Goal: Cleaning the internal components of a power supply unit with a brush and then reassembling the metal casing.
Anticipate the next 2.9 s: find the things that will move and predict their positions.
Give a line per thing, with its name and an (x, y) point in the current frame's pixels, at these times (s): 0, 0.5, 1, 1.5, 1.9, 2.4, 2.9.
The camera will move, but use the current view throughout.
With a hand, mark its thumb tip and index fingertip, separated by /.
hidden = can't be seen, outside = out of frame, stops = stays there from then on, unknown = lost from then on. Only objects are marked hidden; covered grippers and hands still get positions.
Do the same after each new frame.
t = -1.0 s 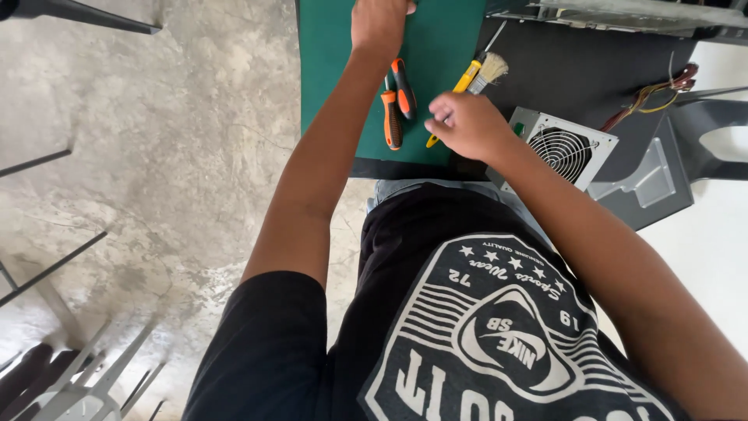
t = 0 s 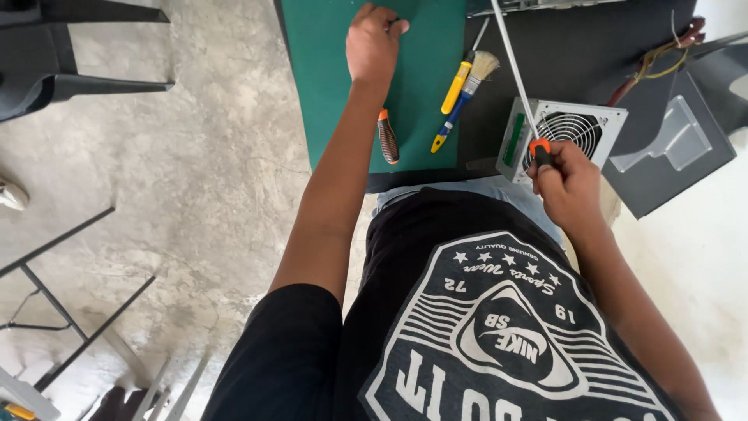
long screwdriver with black and orange handle: (540, 151) (575, 196) (603, 211) (633, 211) (639, 211) (641, 209) (649, 209)
small metal screw: hidden (485, 62) (521, 67) (531, 75) (541, 76) (544, 73) (549, 68)
left hand: (405, 23)/(393, 21) (480, 72)/(481, 56) (516, 80)/(517, 64) (528, 74)/(529, 60) (541, 73)/(538, 61) (542, 73)/(539, 62) (548, 71)/(545, 57)
right hand: (548, 171)/(538, 161) (576, 212)/(572, 193) (600, 226)/(602, 205) (624, 224)/(635, 202) (629, 223)/(640, 204) (631, 222)/(642, 202) (638, 221)/(650, 201)

